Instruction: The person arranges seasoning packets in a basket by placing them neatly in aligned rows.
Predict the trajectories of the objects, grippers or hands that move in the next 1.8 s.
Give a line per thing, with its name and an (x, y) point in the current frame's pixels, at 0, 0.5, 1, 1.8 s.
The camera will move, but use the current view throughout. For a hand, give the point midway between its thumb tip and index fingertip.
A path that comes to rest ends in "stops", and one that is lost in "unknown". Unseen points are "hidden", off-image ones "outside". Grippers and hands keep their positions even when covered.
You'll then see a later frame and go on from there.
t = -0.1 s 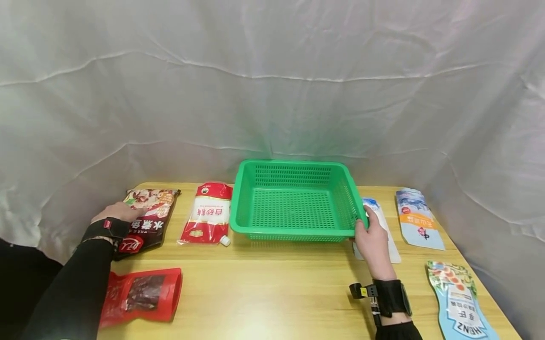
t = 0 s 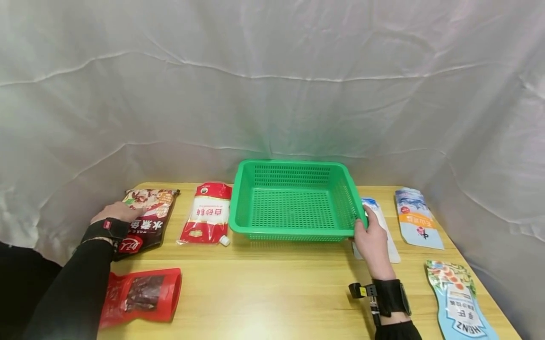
dark red fish seasoning packet: (146, 217) (145, 217) (149, 215) (154, 193)
left hand: (134, 212) (134, 212) (133, 207) (136, 176)

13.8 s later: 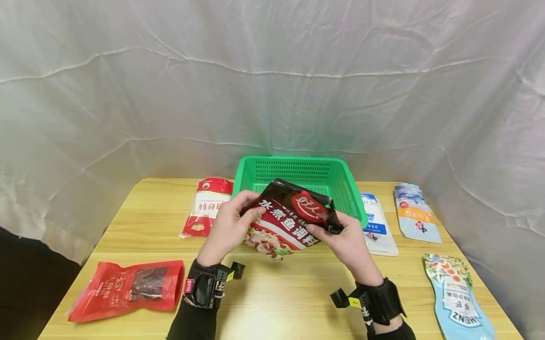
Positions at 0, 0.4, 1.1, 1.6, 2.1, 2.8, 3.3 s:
dark red fish seasoning packet: (287, 222) (288, 213) (289, 209) (293, 206) (294, 212) (300, 216) (316, 186)
left hand: (267, 205) (263, 199) (261, 194) (270, 200) (274, 206) (277, 210) (261, 195)
right hand: (312, 220) (317, 212) (312, 215) (314, 213) (318, 215) (328, 211) (347, 187)

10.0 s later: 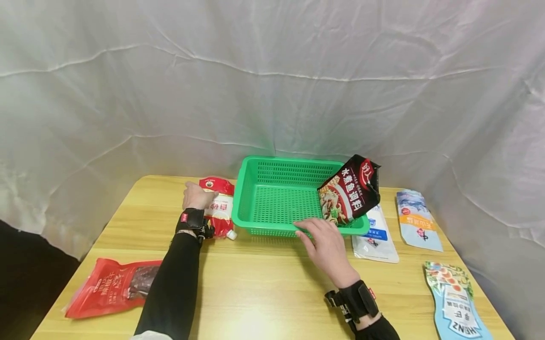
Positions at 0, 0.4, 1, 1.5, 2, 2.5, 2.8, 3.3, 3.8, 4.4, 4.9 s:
red and white sugar pouch: (216, 207) (214, 208) (206, 198) (200, 192) (220, 200) (250, 212) (264, 215) (283, 222) (288, 224) (291, 226) (290, 238)
left hand: (207, 190) (205, 188) (193, 175) (186, 164) (205, 171) (236, 181) (251, 186) (270, 192) (273, 193) (269, 188) (278, 208)
right hand: (297, 228) (296, 228) (296, 228) (296, 228) (296, 228) (297, 227) (298, 220) (298, 218) (301, 220) (307, 220) (305, 231)

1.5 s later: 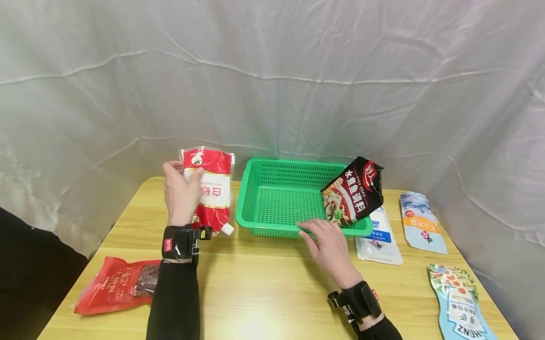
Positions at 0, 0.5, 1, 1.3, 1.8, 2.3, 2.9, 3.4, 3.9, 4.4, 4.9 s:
red and white sugar pouch: (208, 190) (227, 196) (256, 207) (268, 210) (287, 219) (291, 222) (294, 224) (293, 236) (291, 247) (289, 243) (286, 227)
left hand: (192, 165) (210, 172) (240, 182) (255, 187) (273, 193) (277, 194) (272, 189) (281, 208) (286, 221) (285, 217) (274, 203)
right hand: (300, 229) (300, 229) (300, 228) (302, 221) (301, 219) (305, 220) (310, 221) (308, 231) (301, 240) (302, 235) (321, 217)

